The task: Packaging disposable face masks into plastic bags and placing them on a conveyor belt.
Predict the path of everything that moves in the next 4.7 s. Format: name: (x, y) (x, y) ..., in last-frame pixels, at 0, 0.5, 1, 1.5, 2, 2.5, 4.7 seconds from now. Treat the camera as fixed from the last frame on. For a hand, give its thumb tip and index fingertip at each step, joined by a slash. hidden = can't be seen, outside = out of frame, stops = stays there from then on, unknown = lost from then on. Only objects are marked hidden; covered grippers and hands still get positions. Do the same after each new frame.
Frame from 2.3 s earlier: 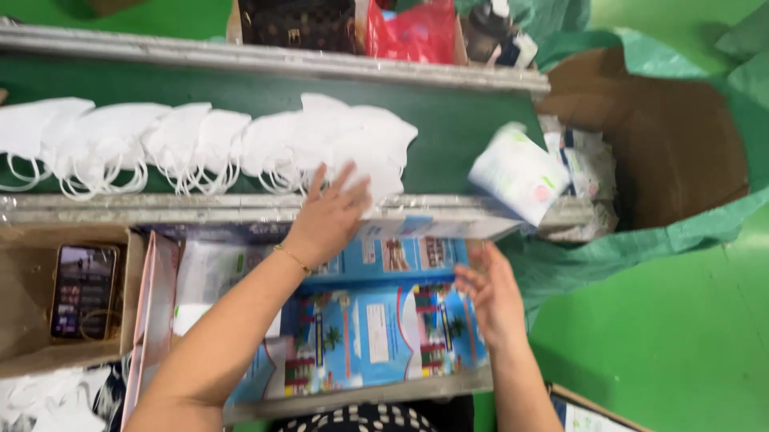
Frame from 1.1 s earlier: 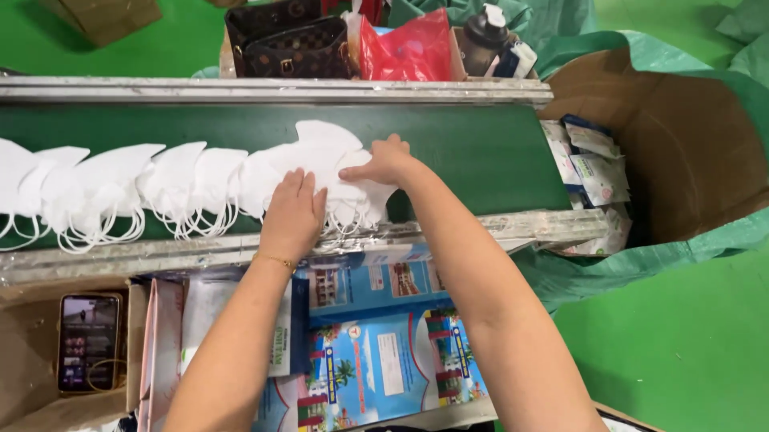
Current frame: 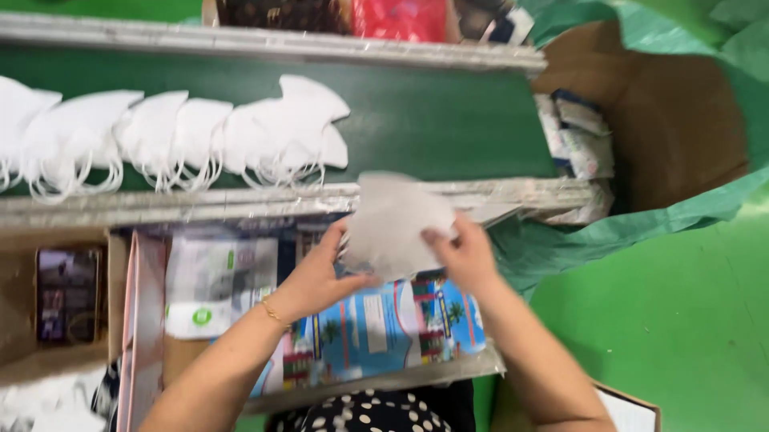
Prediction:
stack of white face masks: (396, 228) (367, 292) (369, 300) (355, 308) (331, 287) (315, 290) (359, 278)
single white face mask: hidden hidden hidden hidden (382, 192) (372, 140) (372, 140)
white and navy mask pouch: (228, 283) (228, 283) (228, 283) (228, 283) (228, 283) (228, 283) (298, 264)
left hand: (365, 272)/(360, 222) (339, 307)/(345, 277) (356, 335)/(356, 283) (344, 316)/(357, 284) (322, 302)/(321, 287) (300, 308)/(301, 290) unknown
right hand: (427, 237)/(429, 218) (375, 300)/(381, 260) (389, 312)/(387, 287) (378, 317)/(368, 300) (393, 177)/(392, 176) (330, 311)/(296, 245) (348, 296)/(360, 284)

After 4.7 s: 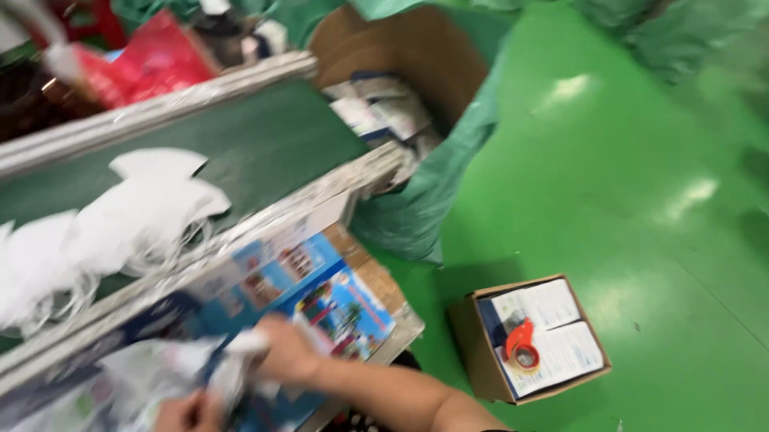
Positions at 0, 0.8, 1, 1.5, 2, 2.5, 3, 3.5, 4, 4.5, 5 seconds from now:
white and navy mask pouch: (168, 374) (251, 403) (252, 407) (298, 269) (361, 110) stops
stack of white face masks: (138, 210) (138, 210) (138, 210) (138, 210) (150, 206) (170, 228) (166, 230) (170, 296) (193, 345) (240, 337) (251, 366)
right hand: (243, 369)/(252, 349) (282, 396)/(271, 387) (269, 382)/(256, 368) (336, 248)/(339, 250) (187, 185)/(173, 129) (147, 235)/(151, 184) (176, 241)/(167, 190) (155, 297)/(92, 252) (253, 291)/(231, 278) (265, 344)/(257, 327) (277, 383)/(268, 324)

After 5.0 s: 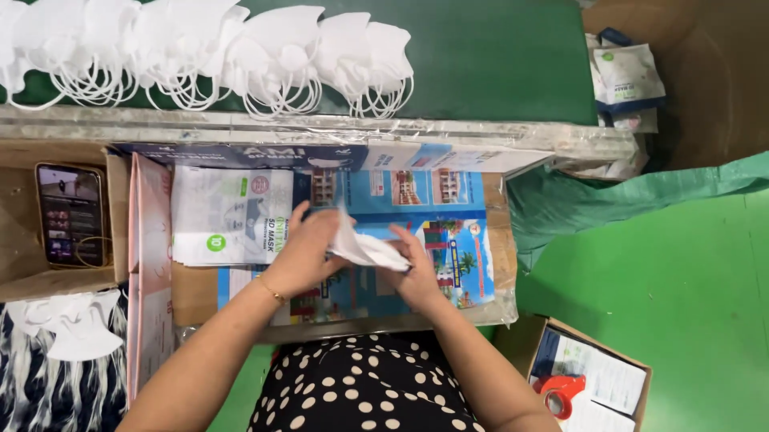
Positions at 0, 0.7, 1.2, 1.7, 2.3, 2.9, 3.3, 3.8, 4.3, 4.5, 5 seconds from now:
stack of white face masks: (364, 247) (356, 256) (368, 241) (394, 260) (375, 249) (380, 235) (377, 239) hidden hidden hidden hidden
white and navy mask pouch: (238, 216) (238, 216) (238, 216) (237, 220) (243, 221) (319, 231) (350, 286) (363, 288) (541, 123) (607, 84) (624, 98)
stack of white face masks: (364, 56) (364, 56) (364, 56) (364, 56) (364, 56) (364, 56) (364, 56) (364, 56) (374, 53) (378, 44) (383, 233)
left hand: (348, 266)/(352, 224) (341, 239)/(345, 229) (350, 261)/(367, 210) (308, 239)/(311, 212) (311, 221)/(301, 224) (358, 246)/(350, 243) (354, 234)/(351, 233) (363, 256)/(362, 250) (399, 107)/(374, 42) (371, 68)/(363, 35) (362, 261)/(361, 188)
right hand: (375, 275)/(397, 224) (380, 265)/(376, 249) (362, 269)/(391, 209) (411, 266)/(402, 249) (389, 261)/(381, 245) (374, 252)/(374, 240) (380, 272)/(373, 261) (384, 259)/(381, 236) (516, 190)/(504, 172) (480, 213)/(482, 186) (393, 255)/(398, 225)

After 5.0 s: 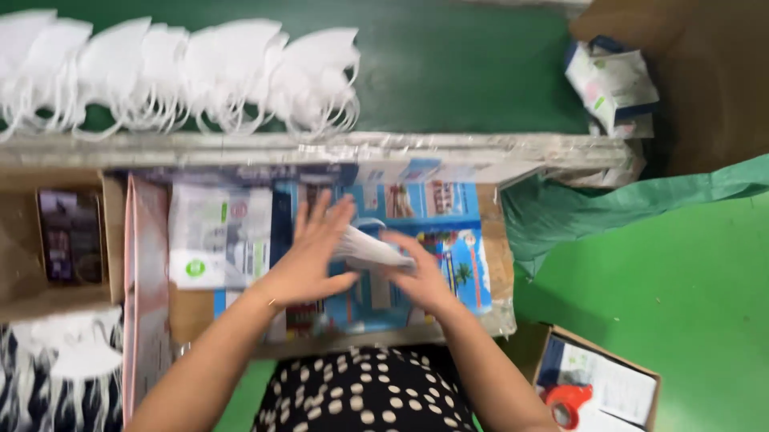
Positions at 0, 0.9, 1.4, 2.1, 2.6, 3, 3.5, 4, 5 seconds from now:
stack of white face masks: (373, 248) (383, 255) (375, 240) (352, 254) hidden hidden hidden hidden hidden
white and navy mask pouch: (228, 236) (216, 246) (309, 227) (333, 289) (345, 286) (353, 308) (578, 88) (636, 76) (636, 76)
stack of white face masks: (312, 74) (312, 74) (312, 74) (312, 74) (312, 74) (312, 74) (352, 76) (434, 194) (403, 309)
left hand: (351, 277)/(347, 205) (279, 238)/(271, 233) (343, 259)/(331, 257) (336, 232)/(328, 238) (349, 267)/(342, 255) (359, 275)/(359, 266) (376, 127)/(367, 73) (393, 198)/(401, 186) (297, 251)/(295, 232)
right hand: (385, 269)/(389, 240) (395, 274)/(393, 261) (363, 244)/(372, 236) (365, 284)/(364, 256) (371, 284)/(367, 269) (374, 272)/(372, 265) (502, 213)/(483, 200) (457, 223)/(472, 189) (420, 284)/(409, 271)

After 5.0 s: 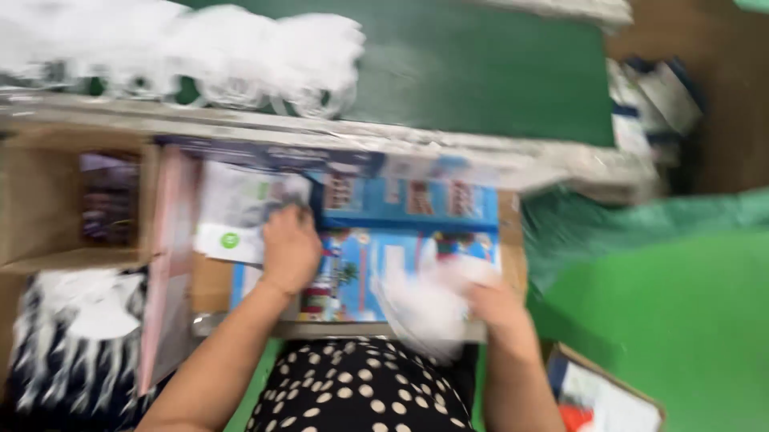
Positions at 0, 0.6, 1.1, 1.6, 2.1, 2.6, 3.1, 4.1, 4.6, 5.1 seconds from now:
stack of white face masks: (427, 300) (388, 275) (399, 238) (400, 255) hidden hidden hidden hidden hidden hidden
white and navy mask pouch: (255, 214) (243, 228) (308, 227) (353, 298) (373, 285) (373, 315) (387, 252) hidden hidden hidden
stack of white face masks: (315, 58) (315, 58) (315, 58) (315, 58) (315, 58) (315, 58) (315, 58) (499, 120) (452, 192) (403, 265)
left hand: (322, 239)/(322, 221) (319, 223)/(311, 228) (370, 257)/(364, 257) (374, 251)/(362, 222) (385, 246)/(377, 245) (389, 276)/(382, 267) (381, 267)/(373, 257) (457, 143)/(461, 126) (396, 239)/(406, 214) (374, 236)/(369, 236)
right hand: (438, 284)/(428, 271) (405, 280)/(400, 263) (390, 246)/(394, 233) (397, 276)/(393, 252) (403, 284)/(397, 270) (404, 292)/(405, 269) (434, 232)/(431, 226) unknown

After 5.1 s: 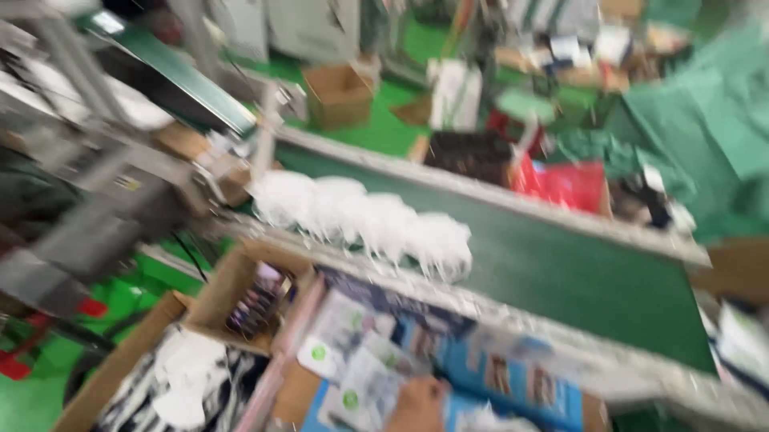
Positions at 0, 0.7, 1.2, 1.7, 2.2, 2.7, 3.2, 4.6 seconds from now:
stack of white face masks: (490, 420) (509, 430) outside outside hidden hidden hidden hidden
white and navy mask pouch: (373, 384) (397, 367) (444, 360) outside outside (481, 429) (756, 348) (756, 348)
stack of white face masks: (439, 242) (439, 242) (439, 242) (439, 242) (439, 242) (439, 242) (517, 260) outside
left hand: (448, 398)/(443, 396) (422, 407)/(427, 384) (455, 417)/(450, 404) (468, 412)/(463, 404) (465, 426)/(462, 414) (478, 368)/(488, 355) (507, 279)/(506, 263) (511, 261)/(511, 254)
right hand: outside outside/(515, 424) outside/(482, 420) outside outside outside outside/(543, 415) outside

